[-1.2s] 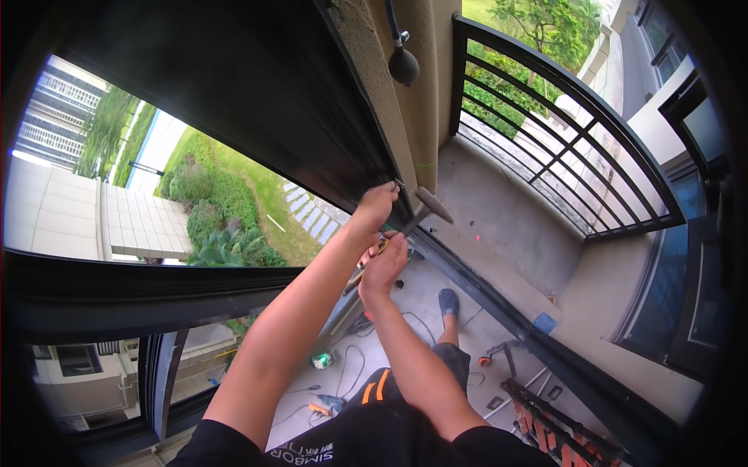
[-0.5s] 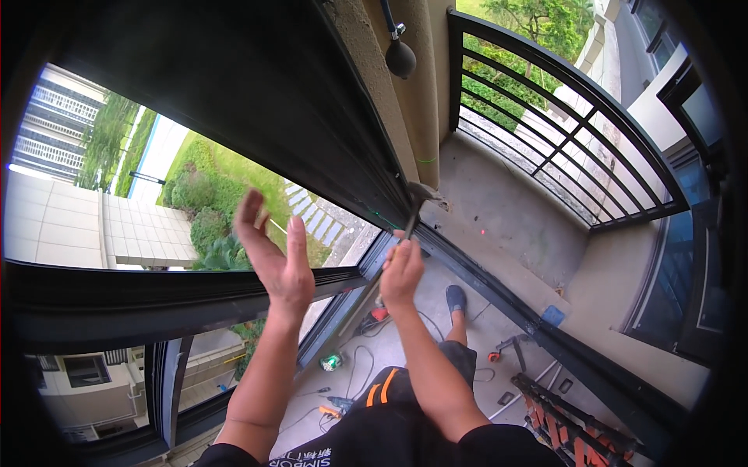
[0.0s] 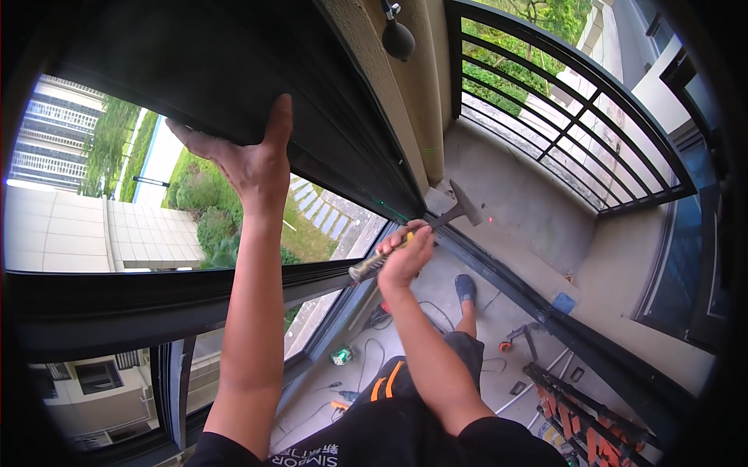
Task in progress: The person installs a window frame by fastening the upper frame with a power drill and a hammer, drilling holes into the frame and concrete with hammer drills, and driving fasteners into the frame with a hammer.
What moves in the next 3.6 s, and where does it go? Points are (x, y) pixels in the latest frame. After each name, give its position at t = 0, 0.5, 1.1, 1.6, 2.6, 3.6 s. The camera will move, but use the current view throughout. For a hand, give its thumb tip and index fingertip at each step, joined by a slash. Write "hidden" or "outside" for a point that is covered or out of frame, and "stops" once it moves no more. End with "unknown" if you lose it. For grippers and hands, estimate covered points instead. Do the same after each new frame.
hammer with yellow-marked handle: (425, 229) (407, 222) (402, 223) (378, 227) (458, 320) (447, 321)
left hand: (296, 106)/(176, 116) (285, 101)/(174, 115) (286, 100)/(173, 112) (279, 99)/(172, 115) (401, 342)/(388, 326) (426, 362)/(449, 361)
right hand: (426, 227)/(408, 227) (400, 215)/(382, 222) (402, 215)/(381, 222) (389, 210)/(370, 222) (443, 317)/(445, 315) (428, 329)/(431, 334)

